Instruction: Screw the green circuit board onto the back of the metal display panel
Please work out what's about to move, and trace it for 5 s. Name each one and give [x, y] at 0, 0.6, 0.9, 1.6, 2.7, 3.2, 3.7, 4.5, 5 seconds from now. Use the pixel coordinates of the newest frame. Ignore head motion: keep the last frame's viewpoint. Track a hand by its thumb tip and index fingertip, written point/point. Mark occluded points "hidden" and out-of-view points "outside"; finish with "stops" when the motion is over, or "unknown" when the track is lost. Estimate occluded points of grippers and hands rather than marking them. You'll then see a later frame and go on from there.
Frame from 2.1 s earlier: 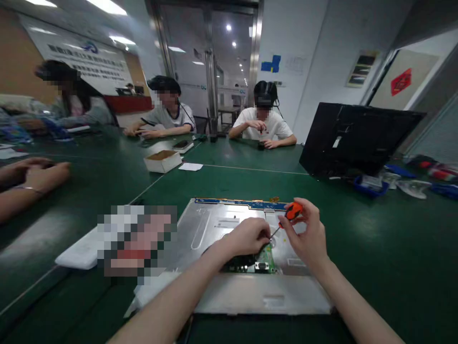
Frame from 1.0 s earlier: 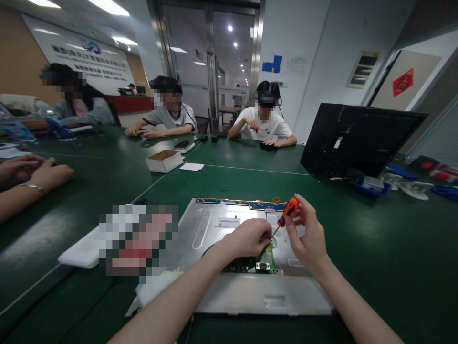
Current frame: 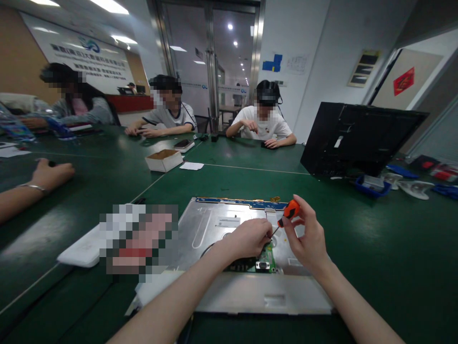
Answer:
left hand: [267, 240]/[267, 241] [267, 240]/[269, 241] [267, 239]/[267, 242] [268, 240]/[268, 241] [268, 240]/[271, 240] [269, 240]/[269, 240] [268, 239]/[270, 241] [261, 226]/[265, 227] [234, 211]/[233, 212]
right hand: [285, 220]/[293, 196] [283, 220]/[291, 196] [283, 219]/[293, 195] [283, 218]/[291, 192] [279, 219]/[291, 194] [280, 220]/[293, 196] [280, 221]/[292, 194] [285, 217]/[304, 192] [286, 216]/[303, 191]

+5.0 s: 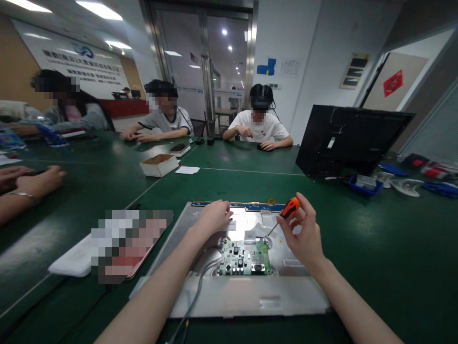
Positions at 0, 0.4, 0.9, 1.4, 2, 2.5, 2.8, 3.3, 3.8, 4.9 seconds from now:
orange and black screwdriver: [286, 213] [285, 212] [286, 212] [285, 212] [299, 218] [296, 223] [296, 230] [290, 232] stops
left hand: [230, 214]/[229, 215] [228, 218]/[231, 221] [252, 229]/[255, 232] [268, 266]/[270, 269] [270, 270]/[271, 277] stops
right hand: [280, 218]/[295, 193] [280, 217]/[294, 193] [280, 218]/[295, 193] [280, 217]/[294, 193] [291, 224]/[309, 198] [290, 229]/[308, 202] [289, 233]/[299, 206] [284, 236]/[293, 208] stops

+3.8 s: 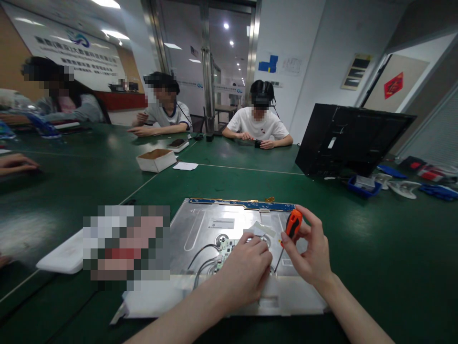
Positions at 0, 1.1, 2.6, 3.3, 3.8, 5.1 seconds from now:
orange and black screwdriver: [291, 231] [291, 232] [286, 243] stops
left hand: [266, 268]/[267, 274] [266, 272]/[268, 275] [268, 275]/[275, 266] [268, 276]/[272, 270] stops
right hand: [284, 235]/[294, 207] [283, 236]/[294, 209] [279, 250]/[293, 225] [280, 250]/[291, 225] [279, 248]/[290, 222] [280, 250]/[289, 222]

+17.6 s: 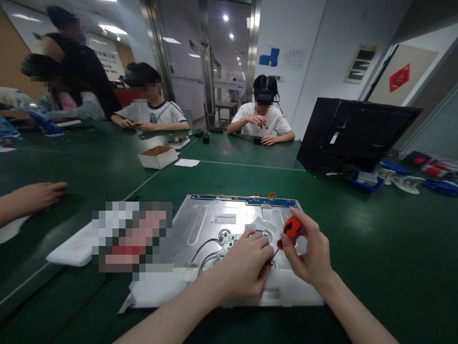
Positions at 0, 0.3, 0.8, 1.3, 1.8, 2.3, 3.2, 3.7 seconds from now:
right hand: [284, 236]/[289, 212] [281, 237]/[293, 218] [283, 236]/[294, 217] [281, 236]/[296, 221] [283, 234]/[287, 215] [284, 233]/[288, 211] [284, 235]/[287, 210] [280, 236]/[285, 213]

